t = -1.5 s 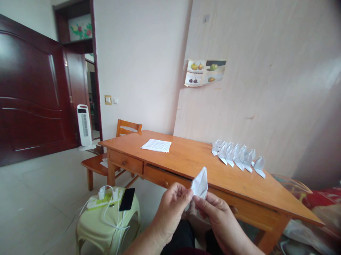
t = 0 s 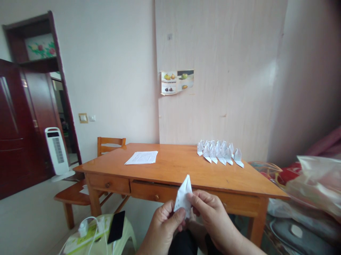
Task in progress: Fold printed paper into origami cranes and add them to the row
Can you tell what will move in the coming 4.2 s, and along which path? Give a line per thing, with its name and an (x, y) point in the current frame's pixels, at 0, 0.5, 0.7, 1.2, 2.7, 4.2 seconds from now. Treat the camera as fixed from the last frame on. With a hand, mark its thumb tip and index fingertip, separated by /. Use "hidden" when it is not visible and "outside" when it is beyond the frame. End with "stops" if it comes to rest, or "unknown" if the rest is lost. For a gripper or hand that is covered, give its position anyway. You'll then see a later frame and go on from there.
printed white paper origami crane: (183, 196) (186, 199) (187, 201) (190, 202) (184, 198) (184, 192)
left hand: (185, 209)/(186, 216) (187, 211)/(188, 218) (187, 213)/(188, 221) (191, 216)/(190, 224) (185, 209)/(186, 219) (171, 201)/(185, 215)
right hand: (190, 194)/(190, 210) (193, 193)/(194, 207) (193, 193)/(194, 204) (196, 185)/(199, 193) (191, 194)/(186, 204) (189, 195)/(190, 205)

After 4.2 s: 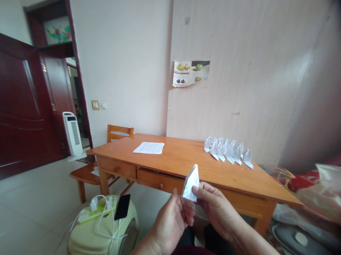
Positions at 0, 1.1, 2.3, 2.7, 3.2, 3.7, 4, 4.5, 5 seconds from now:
printed white paper origami crane: (191, 184) (195, 197) (186, 186) (187, 185) (187, 185) (186, 184) (186, 186) (183, 186) (178, 188)
left hand: (177, 190)/(190, 205) (189, 202)/(192, 215) (183, 193)/(186, 201) (185, 194)/(188, 203) (184, 195)/(187, 204) (183, 195)/(183, 204) (185, 197)/(187, 204) (181, 199)/(181, 209) (177, 201)/(179, 206)
right hand: (196, 187)/(197, 197) (198, 182)/(196, 190) (191, 189)/(194, 192) (190, 192)/(197, 196) (186, 197)/(188, 204) (188, 197)/(189, 208) (187, 198)/(189, 212) (184, 202)/(184, 216) (179, 203)/(184, 217)

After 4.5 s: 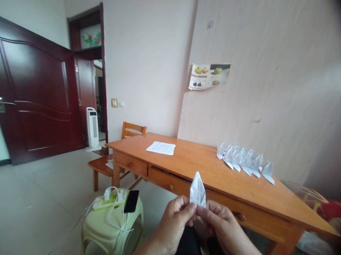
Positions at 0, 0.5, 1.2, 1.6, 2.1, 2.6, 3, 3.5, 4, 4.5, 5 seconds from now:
printed white paper origami crane: (198, 191) (193, 191) (191, 193) (197, 199) (197, 206) (198, 208) (215, 178) (214, 176) (214, 173) (212, 169) (212, 169)
left hand: (196, 204)/(195, 214) (192, 204)/(192, 210) (183, 197)/(187, 205) (188, 196)/(193, 202) (191, 198)/(195, 203) (192, 197)/(196, 204) (203, 176)/(202, 176) (212, 176)/(211, 166) (208, 171)/(211, 169) (210, 171)/(213, 167) (211, 167)/(214, 164)
right hand: (199, 207)/(198, 221) (194, 207)/(197, 223) (195, 208)/(189, 207) (203, 200)/(203, 199) (203, 205)/(207, 208) (201, 208)/(202, 211) (216, 179)/(222, 187) (216, 177)/(218, 178) (216, 174)/(218, 176) (222, 171)/(216, 168) (217, 166)/(215, 163)

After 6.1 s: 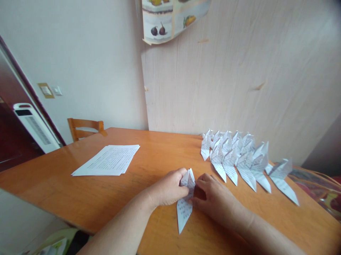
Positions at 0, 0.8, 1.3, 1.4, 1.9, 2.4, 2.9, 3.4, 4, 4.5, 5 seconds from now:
printed white paper origami crane: (186, 198) (186, 196) (185, 199) (185, 199) (184, 198) (188, 198) (189, 200) (188, 199) (190, 203) stops
left hand: (187, 192)/(191, 186) (191, 180)/(189, 177) (198, 181)/(194, 182) (197, 181)/(195, 181) (197, 181)/(195, 181) (194, 174)/(191, 175) stops
right hand: (192, 200)/(196, 197) (199, 182)/(196, 186) (198, 179)/(195, 179) (198, 179)/(197, 179) (198, 178)/(199, 181) (193, 180)/(195, 186) stops

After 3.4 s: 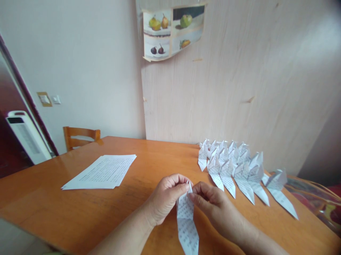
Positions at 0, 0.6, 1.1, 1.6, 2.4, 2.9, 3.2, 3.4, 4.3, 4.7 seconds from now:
printed white paper origami crane: (186, 215) (188, 219) (187, 221) (188, 222) (191, 219) stops

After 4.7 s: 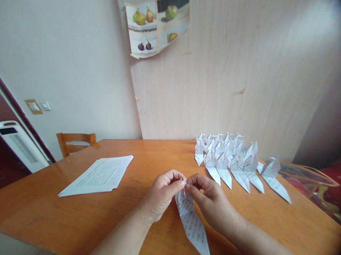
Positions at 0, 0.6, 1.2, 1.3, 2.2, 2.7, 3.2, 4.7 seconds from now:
left hand: (186, 182)/(185, 183) (186, 185)/(183, 185) (184, 184)/(183, 185) (184, 183)/(183, 185) (183, 181)/(182, 184) (181, 181)/(180, 187) (184, 180)/(183, 185) (194, 189)/(192, 190)
right hand: (186, 185)/(189, 192) (186, 186)/(188, 193) (185, 186)/(187, 193) (184, 185)/(187, 193) (185, 184)/(186, 192) (183, 187)/(184, 194) (185, 185)/(185, 192) (198, 172)/(198, 178)

